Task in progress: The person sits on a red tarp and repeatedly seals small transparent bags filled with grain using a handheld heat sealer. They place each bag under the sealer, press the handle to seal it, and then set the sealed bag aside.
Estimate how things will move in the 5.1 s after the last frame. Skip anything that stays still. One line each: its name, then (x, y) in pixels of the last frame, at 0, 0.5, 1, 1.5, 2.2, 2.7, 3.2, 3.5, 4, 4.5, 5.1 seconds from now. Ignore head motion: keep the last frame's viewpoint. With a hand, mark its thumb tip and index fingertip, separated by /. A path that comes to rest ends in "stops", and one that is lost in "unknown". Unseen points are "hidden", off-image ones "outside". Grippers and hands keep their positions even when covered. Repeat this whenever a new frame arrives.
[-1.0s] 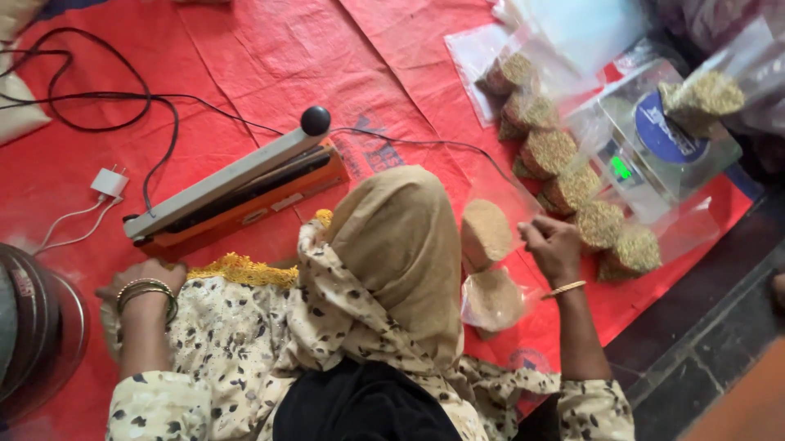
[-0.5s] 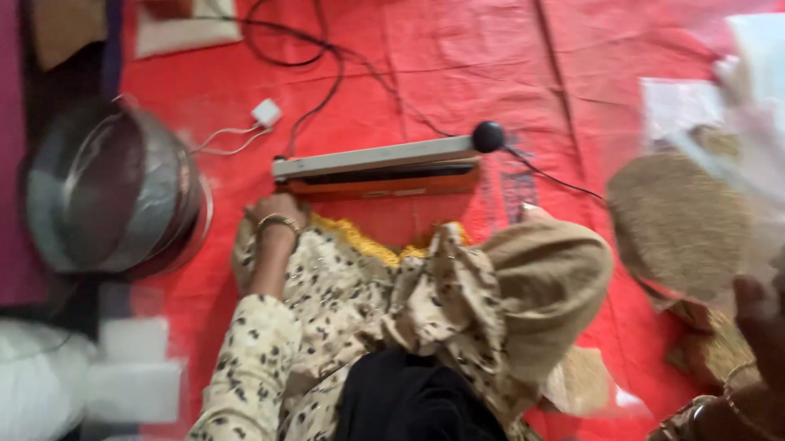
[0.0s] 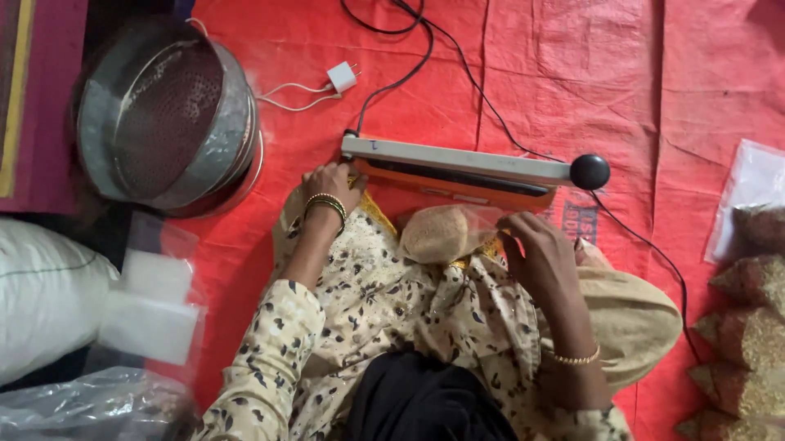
left hand: (366, 175)/(351, 171) (405, 243)/(424, 209) (421, 237)/(421, 217) (401, 214)/(396, 204) (418, 222)/(416, 210) (414, 215)/(398, 207) (410, 222)/(412, 218) (412, 211)/(406, 212) (416, 192)/(403, 195) (414, 185)/(405, 192) (413, 186)/(406, 190)
right hand: (505, 235)/(503, 224) (456, 255)/(459, 228) (466, 240)/(458, 237) (490, 242)/(485, 244) (484, 240)/(475, 245) (485, 241)/(474, 239) (477, 241)/(471, 240) (487, 241)/(482, 244) (500, 214)/(497, 221) (503, 207)/(498, 212) (555, 162)/(561, 158)

